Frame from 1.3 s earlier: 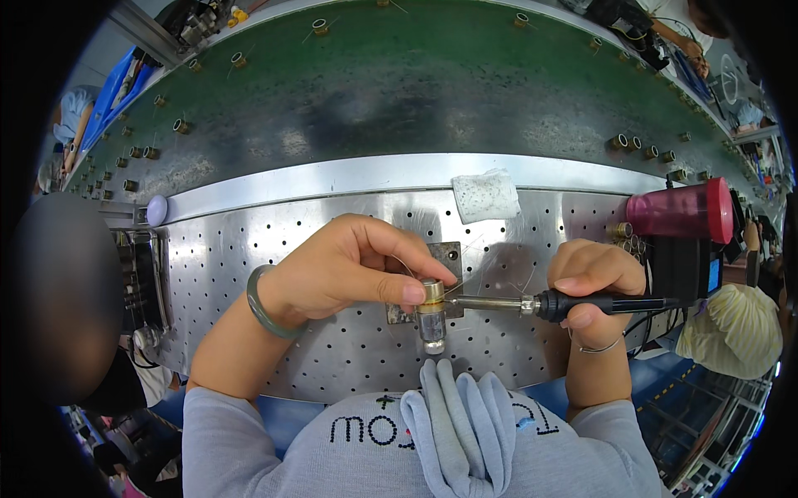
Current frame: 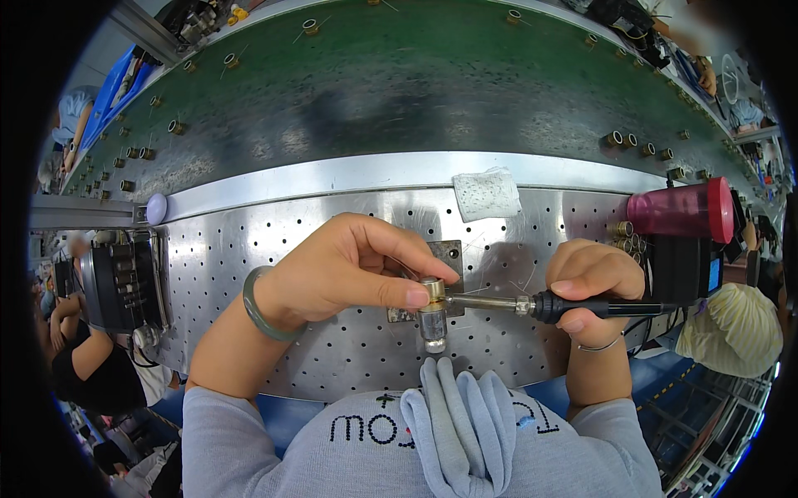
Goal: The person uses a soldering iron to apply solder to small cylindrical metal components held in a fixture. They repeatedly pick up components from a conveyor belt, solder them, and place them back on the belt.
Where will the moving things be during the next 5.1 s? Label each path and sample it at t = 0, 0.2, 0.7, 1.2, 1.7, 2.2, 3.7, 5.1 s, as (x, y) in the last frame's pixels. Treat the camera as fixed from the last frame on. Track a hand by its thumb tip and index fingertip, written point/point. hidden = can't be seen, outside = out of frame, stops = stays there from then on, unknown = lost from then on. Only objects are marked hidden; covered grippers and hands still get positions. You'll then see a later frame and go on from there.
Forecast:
black-handled soldering iron: (559, 308) (556, 307) (576, 297) (555, 303) (559, 305) (555, 305) (575, 293) hidden
small cylindrical metal component with wire leads: (433, 293) (434, 292) (429, 292) (432, 290) (433, 290) (436, 291) (193, 112) (175, 129)
left hand: (422, 306)/(449, 276) (423, 305)/(450, 276) (432, 279)/(464, 224) (417, 295)/(444, 272) (421, 297)/(445, 276) (425, 298)/(448, 277) (212, 111)/(202, 102) (597, 127)/(597, 116)
right hand: (550, 321)/(563, 290) (545, 321)/(559, 292) (571, 302)/(580, 282) (549, 321)/(560, 285) (552, 318)/(564, 288) (546, 320)/(559, 290) (576, 299)/(585, 276) (683, 286)/(663, 267)

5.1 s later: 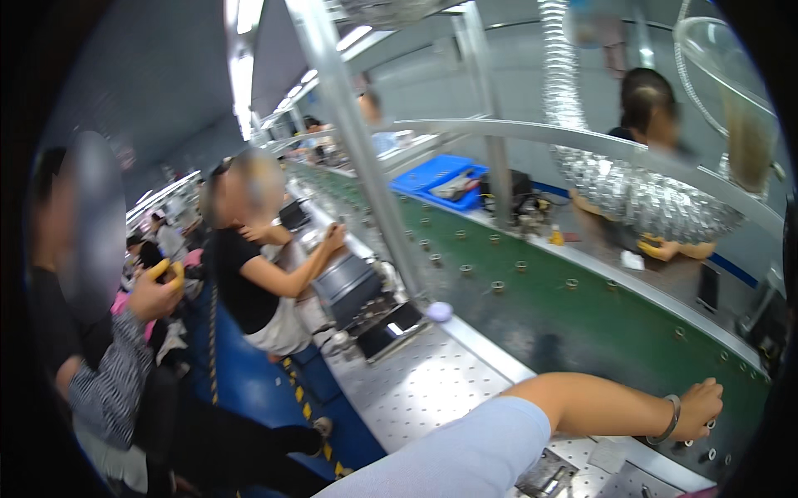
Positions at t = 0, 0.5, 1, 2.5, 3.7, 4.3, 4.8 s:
left hand: (700, 433)/(704, 424) (598, 450)/(599, 448) (575, 481)/(579, 480) (553, 471)/(566, 473) (554, 473)/(567, 473) (565, 464)/(595, 453) (554, 469)/(567, 471)

